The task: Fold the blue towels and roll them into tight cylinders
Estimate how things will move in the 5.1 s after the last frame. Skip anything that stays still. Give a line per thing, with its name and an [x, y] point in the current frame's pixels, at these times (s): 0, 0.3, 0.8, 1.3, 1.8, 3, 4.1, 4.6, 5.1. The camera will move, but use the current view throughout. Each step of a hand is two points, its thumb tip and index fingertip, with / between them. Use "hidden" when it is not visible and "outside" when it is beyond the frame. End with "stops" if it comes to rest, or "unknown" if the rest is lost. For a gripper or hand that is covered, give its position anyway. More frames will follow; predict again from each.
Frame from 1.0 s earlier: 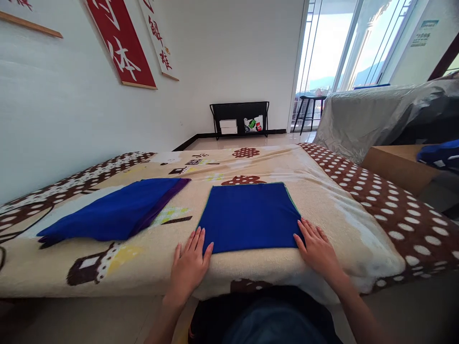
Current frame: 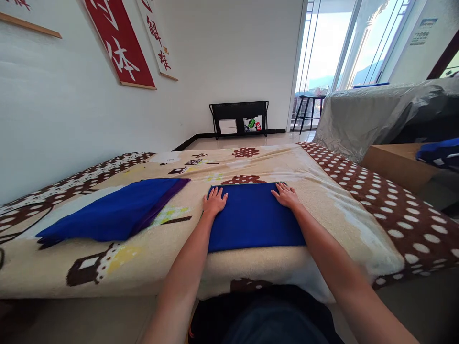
left hand: [226, 193]/[222, 189] [235, 205]/[233, 195] [216, 248]/[217, 232] [248, 234]/[253, 220] [196, 254]/[203, 239] [183, 261]/[191, 258] [192, 244]/[194, 242] [206, 246]/[199, 245] [244, 262]/[251, 243]
right hand: [273, 190]/[277, 184] [268, 205]/[266, 193] [298, 239]/[297, 224] [257, 233]/[253, 220] [306, 247]/[294, 235] [324, 249]/[318, 247] [314, 235]/[313, 229] [315, 237]/[311, 237] [307, 234]/[311, 238]

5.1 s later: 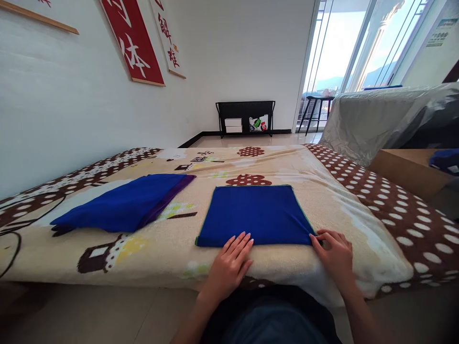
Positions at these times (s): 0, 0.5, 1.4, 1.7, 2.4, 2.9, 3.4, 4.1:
left hand: [248, 260]/[256, 241] [250, 263]/[257, 242] [198, 252]/[204, 236] [197, 247]/[203, 237] [190, 255]/[197, 251] [197, 245]/[199, 246] [249, 256]/[260, 242] [246, 254]/[254, 238]
right hand: [313, 236]/[317, 240] [255, 264]/[250, 238] [320, 250]/[310, 238] [321, 247]/[315, 237] [333, 253]/[326, 246] [325, 243]/[323, 241] [269, 256]/[259, 245] [277, 253]/[273, 238]

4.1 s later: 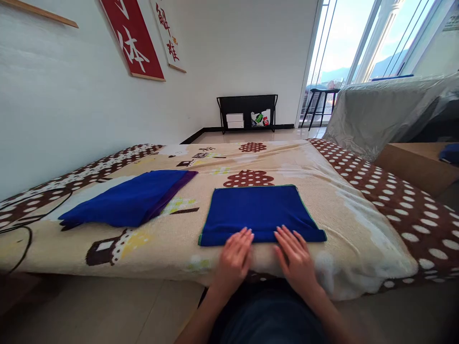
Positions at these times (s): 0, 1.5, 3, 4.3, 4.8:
left hand: [247, 249]/[255, 233] [200, 245]/[205, 237] [254, 244]/[266, 232] [209, 233]/[214, 221] [203, 241]/[209, 233]
right hand: [278, 248]/[274, 233] [321, 243]/[316, 231] [271, 242]/[261, 232] [310, 231]/[307, 219] [319, 239]/[313, 228]

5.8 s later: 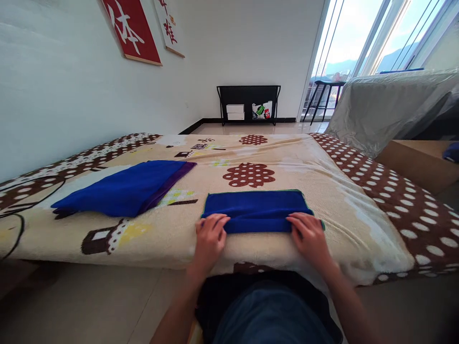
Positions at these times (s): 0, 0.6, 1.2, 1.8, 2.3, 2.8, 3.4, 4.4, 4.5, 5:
blue towel with green trim: [258, 212] [257, 211] [258, 209] [257, 211] [257, 211] [257, 204] stops
left hand: [221, 226]/[230, 218] [212, 222]/[214, 215] [261, 223]/[262, 213] [200, 229]/[204, 217] [201, 229]/[206, 222] [211, 210]/[219, 202] [229, 216]/[231, 204] [216, 216]/[218, 202] [227, 216]/[229, 201] [238, 216]/[240, 202]
right hand: [295, 226]/[287, 218] [302, 225]/[302, 212] [266, 222]/[265, 213] [314, 228]/[310, 216] [315, 227]/[309, 217] [305, 206]/[302, 200] [292, 215]/[287, 201] [298, 214]/[299, 201] [289, 213]/[289, 198] [293, 215]/[289, 201]

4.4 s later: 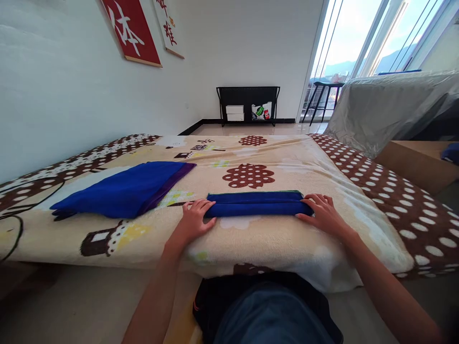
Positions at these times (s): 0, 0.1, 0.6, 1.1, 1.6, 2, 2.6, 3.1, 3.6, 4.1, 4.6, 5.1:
blue towel with green trim: [256, 204] [256, 204] [256, 204] [256, 203] [255, 195] [256, 194] [256, 192] [254, 201] [255, 204] [286, 183] [271, 147] [270, 155]
left hand: [216, 218]/[218, 203] [227, 218]/[228, 202] [237, 217]/[240, 203] [209, 214]/[213, 204] [213, 194]/[216, 189] [255, 203]/[258, 189] [223, 197]/[225, 191] [214, 205]/[214, 201] [213, 209]/[213, 203] [232, 225]/[232, 216] [275, 237]/[270, 231] [273, 235]/[270, 225]
right hand: [298, 214]/[299, 202] [289, 213]/[288, 199] [292, 216]/[288, 202] [304, 209]/[299, 199] [297, 191]/[297, 190] [263, 200]/[261, 187] [291, 197]/[288, 190] [297, 204]/[299, 203] [299, 211]/[298, 205] [329, 146]/[332, 142] [266, 60]/[291, 70] [261, 81]/[276, 85]

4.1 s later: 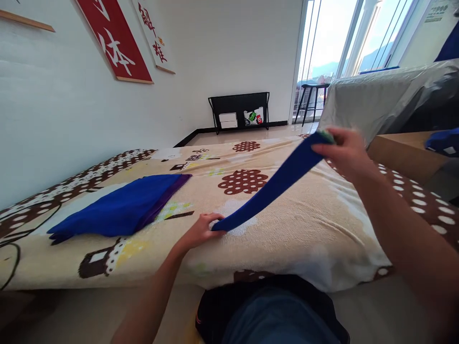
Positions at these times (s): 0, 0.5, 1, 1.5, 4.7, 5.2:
blue towel with green trim: [274, 187] [254, 156] [254, 164] [270, 141] [313, 153] [313, 153]
plain blue towel: [120, 205] [120, 205] [120, 205] [120, 205] [113, 187] [234, 210]
left hand: [228, 233]/[228, 224] [271, 241]/[266, 236] [270, 239]/[266, 229] [269, 226]/[268, 217] [137, 180]/[131, 183] [243, 182]/[239, 184]
right hand: [307, 150]/[311, 146] [231, 88]/[255, 93] [229, 105]/[246, 105] [259, 80]/[272, 83] unknown

